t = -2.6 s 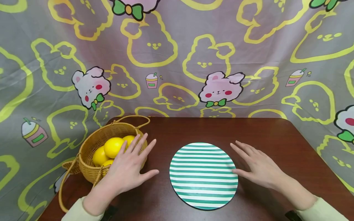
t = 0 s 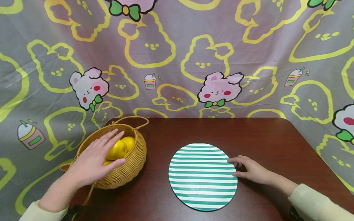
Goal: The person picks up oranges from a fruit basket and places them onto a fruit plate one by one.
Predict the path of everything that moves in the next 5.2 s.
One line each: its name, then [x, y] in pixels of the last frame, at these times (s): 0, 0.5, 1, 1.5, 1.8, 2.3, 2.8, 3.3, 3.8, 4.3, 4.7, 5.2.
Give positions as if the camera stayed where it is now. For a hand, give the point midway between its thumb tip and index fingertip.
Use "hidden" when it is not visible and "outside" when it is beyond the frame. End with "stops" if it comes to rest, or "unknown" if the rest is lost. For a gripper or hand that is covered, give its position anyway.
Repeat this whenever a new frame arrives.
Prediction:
left hand: [124, 146] [120, 144] [116, 142] [113, 142] [114, 140] [114, 141] [115, 143] [116, 145] [116, 147] [117, 148] stops

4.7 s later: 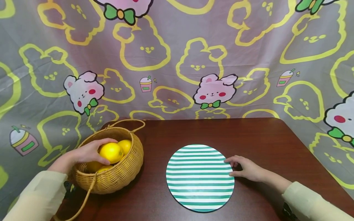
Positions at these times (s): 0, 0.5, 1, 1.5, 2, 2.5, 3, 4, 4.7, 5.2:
yellow lemon-shaped fruit: [111, 153] [110, 153] [107, 151] [108, 143] [123, 139] [139, 140] [160, 135] [192, 135] [202, 148] [200, 151]
left hand: [114, 153] [113, 154] [110, 151] [111, 142] [125, 138] [140, 140] [162, 136] [194, 136] [204, 149] [202, 151]

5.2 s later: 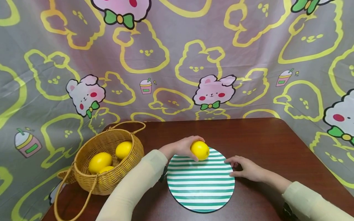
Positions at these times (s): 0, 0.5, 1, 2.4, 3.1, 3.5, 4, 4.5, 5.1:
left hand: [202, 152] [200, 152] [202, 152] [192, 140] [151, 142] [132, 138] [116, 140] [113, 145] [118, 146]

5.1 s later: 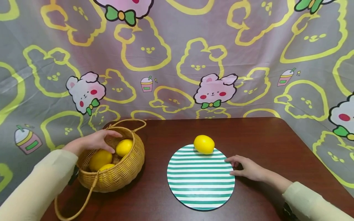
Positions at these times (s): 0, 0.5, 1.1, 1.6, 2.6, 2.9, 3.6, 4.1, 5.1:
yellow lemon-shaped fruit: [124, 147] [124, 147] [124, 147] [125, 148] [124, 148] [123, 148] [122, 145] [119, 144] [115, 140]
left hand: [118, 144] [121, 144] [123, 143] [127, 145] [127, 149] [125, 150] [123, 146] [120, 144] [117, 141]

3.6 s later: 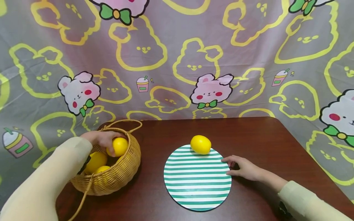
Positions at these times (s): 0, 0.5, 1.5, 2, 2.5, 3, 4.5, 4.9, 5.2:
yellow lemon-shaped fruit: [117, 147] [114, 145] [111, 141] [108, 136] [112, 127] [126, 126] [177, 140] [181, 147] [183, 152]
left hand: [119, 147] [116, 146] [112, 142] [110, 137] [115, 128] [128, 127] [179, 142] [183, 149] [184, 153]

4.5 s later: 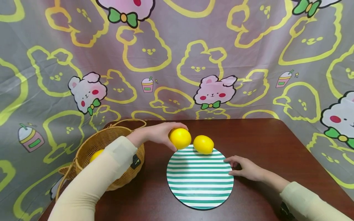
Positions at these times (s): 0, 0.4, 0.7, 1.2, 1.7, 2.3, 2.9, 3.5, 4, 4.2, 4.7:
yellow lemon-shaped fruit: [180, 139] [184, 146] [186, 151] [187, 153] [188, 154] [189, 155] [189, 156] [187, 158] [185, 160] [185, 162] [181, 166]
left hand: [182, 141] [185, 148] [187, 152] [188, 155] [188, 155] [190, 156] [189, 155] [186, 155] [184, 156] [184, 156] [181, 155]

